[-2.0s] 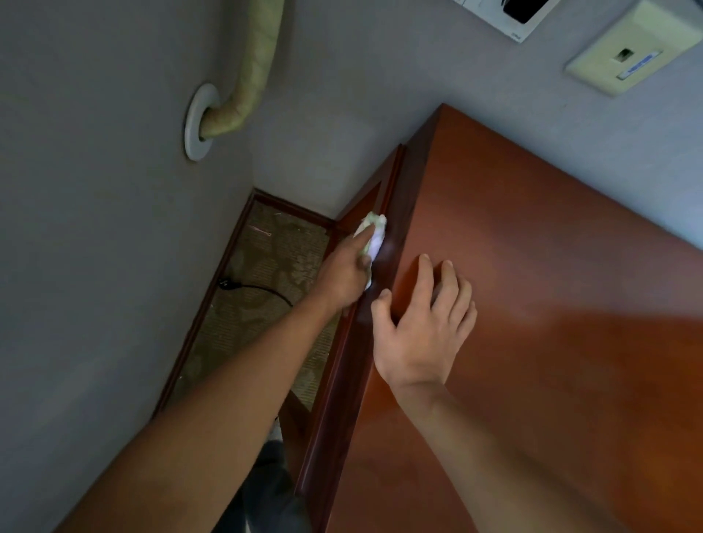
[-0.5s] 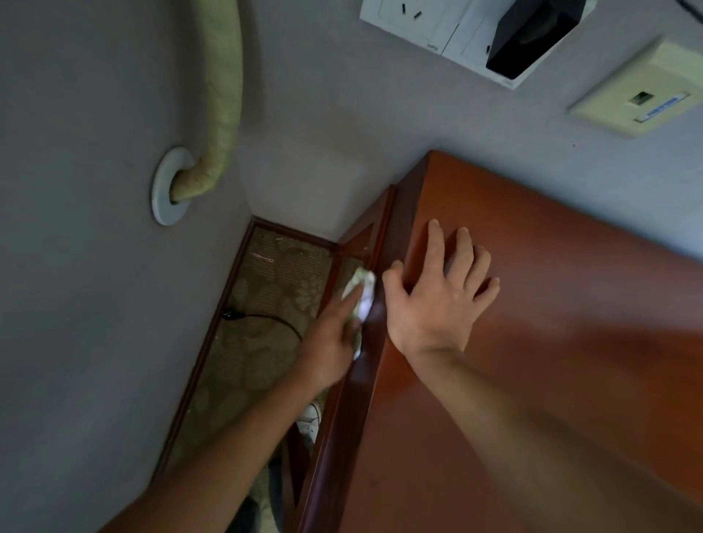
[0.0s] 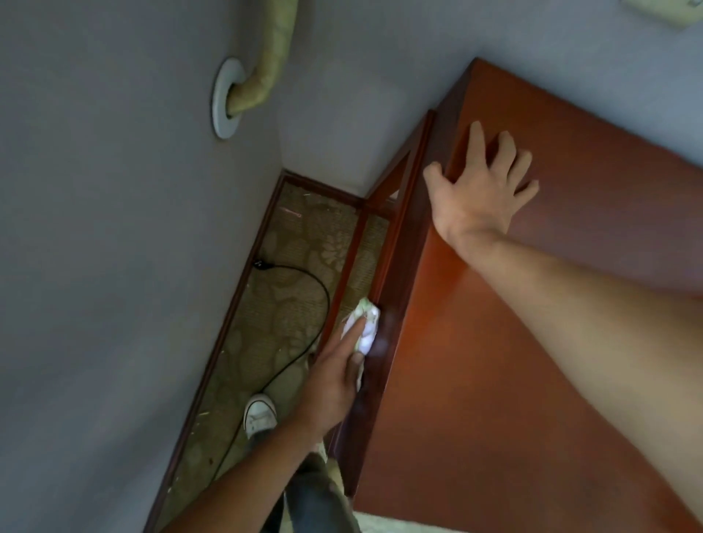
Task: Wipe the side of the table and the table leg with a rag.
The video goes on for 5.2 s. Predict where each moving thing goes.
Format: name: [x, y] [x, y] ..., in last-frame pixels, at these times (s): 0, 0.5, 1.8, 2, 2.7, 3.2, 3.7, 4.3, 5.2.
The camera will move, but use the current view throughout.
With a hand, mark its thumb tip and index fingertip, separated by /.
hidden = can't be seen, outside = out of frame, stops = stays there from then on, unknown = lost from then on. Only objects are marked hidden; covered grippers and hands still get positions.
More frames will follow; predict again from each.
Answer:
white and green patterned rag: [364, 327] [331, 443] [319, 407] [314, 393] [314, 421] [316, 403] [312, 384] [315, 383] [305, 428]
left hand: [364, 346]/[366, 311] [329, 459]/[330, 420] [313, 410]/[315, 399] [309, 397]/[316, 378] [314, 422]/[312, 414] [313, 406]/[312, 394] [310, 391]/[310, 372] [309, 385]/[316, 369] [320, 426]/[308, 394]
right hand: [433, 165]/[478, 128] [372, 382]/[420, 324] [345, 479]/[342, 462] [348, 474]/[356, 457] [318, 437]/[345, 437] [319, 434]/[343, 440] [320, 436]/[343, 436] [316, 441]/[337, 437] [309, 450]/[310, 440]

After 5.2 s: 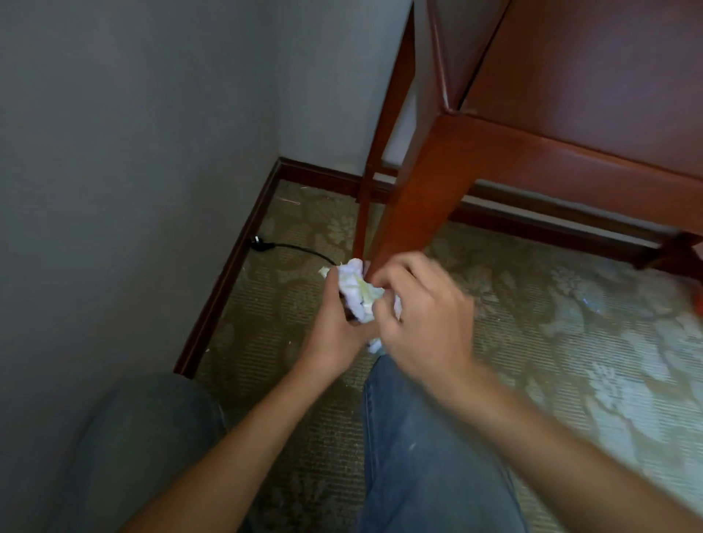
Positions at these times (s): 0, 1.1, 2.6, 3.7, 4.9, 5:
white and green patterned rag: [361, 297] [356, 332] [393, 279] [409, 299] [351, 303] [351, 303]
left hand: [383, 319]/[354, 269] [419, 194]/[413, 107] [409, 251]/[448, 167] [422, 249]/[445, 185] [361, 328]/[348, 272] [358, 327]/[349, 273]
right hand: [381, 289]/[379, 276] [361, 333]/[377, 325] [399, 267]/[399, 254] [396, 295]/[410, 285] [392, 263]/[413, 241] [400, 259]/[416, 241]

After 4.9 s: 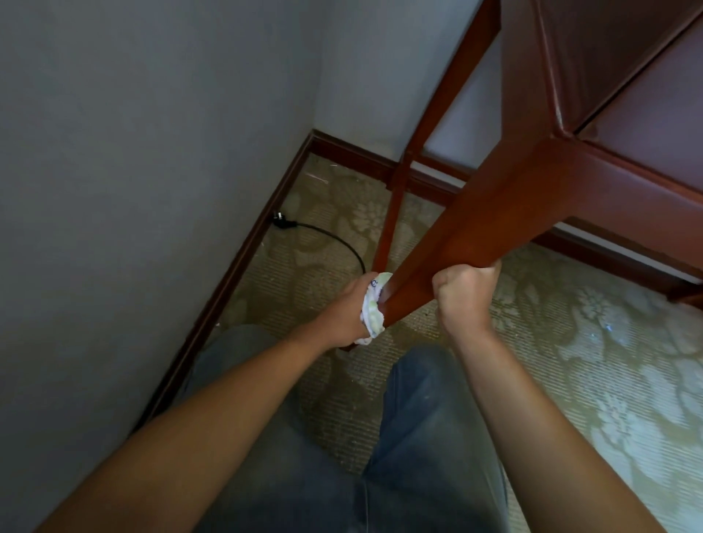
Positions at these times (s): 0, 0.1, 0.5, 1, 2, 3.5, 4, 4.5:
white and green patterned rag: [373, 307] [372, 307] [366, 272] [366, 270] [369, 283] [387, 261] [377, 284] [384, 255]
left hand: [380, 335]/[375, 273] [377, 334]/[375, 274] [359, 296]/[355, 257] [361, 283]/[356, 257] [358, 282]/[355, 259] [377, 288]/[375, 260] [365, 288]/[369, 267] [375, 284]/[373, 262]
right hand: [432, 281]/[462, 263] [443, 280]/[466, 263] [423, 318]/[428, 314] [353, 273]/[368, 251] [366, 286]/[369, 268] [383, 251]/[381, 260] [369, 279]/[383, 274] [371, 247]/[390, 242]

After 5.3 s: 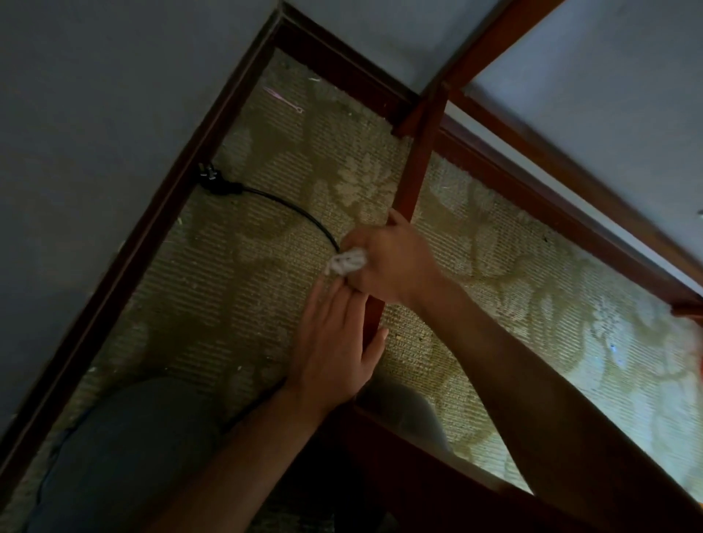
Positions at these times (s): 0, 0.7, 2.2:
white and green patterned rag: [349, 262] [428, 189] [411, 168]
left hand: [384, 324]/[360, 275] [383, 325]/[367, 266] [430, 214]/[446, 172]
right hand: [343, 264]/[347, 249] [429, 193]/[445, 165] [363, 272]/[400, 225]

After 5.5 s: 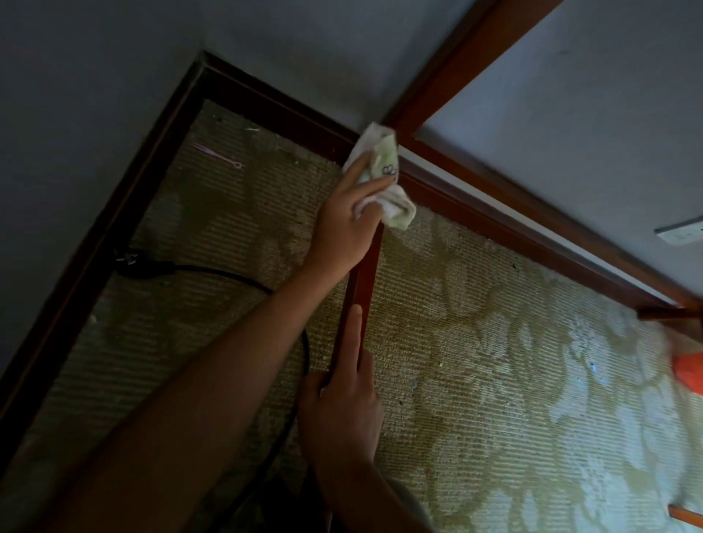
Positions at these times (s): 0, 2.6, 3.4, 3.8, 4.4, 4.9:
white and green patterned rag: hidden outside [477, 116] [443, 173] outside hidden

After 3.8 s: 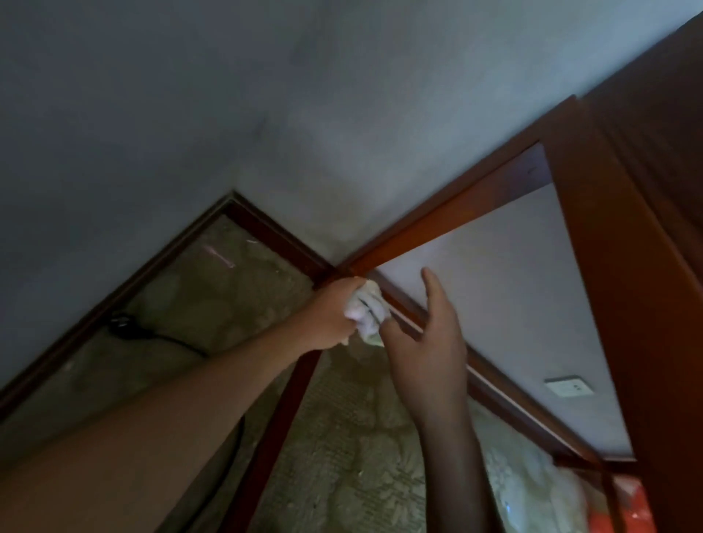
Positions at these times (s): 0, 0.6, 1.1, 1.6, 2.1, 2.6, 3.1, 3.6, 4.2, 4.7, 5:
white and green patterned rag: [368, 311] outside hidden hidden hidden hidden hidden hidden hidden hidden hidden
left hand: [356, 317]/[361, 279] outside unknown
right hand: [382, 315]/[423, 263] outside unknown

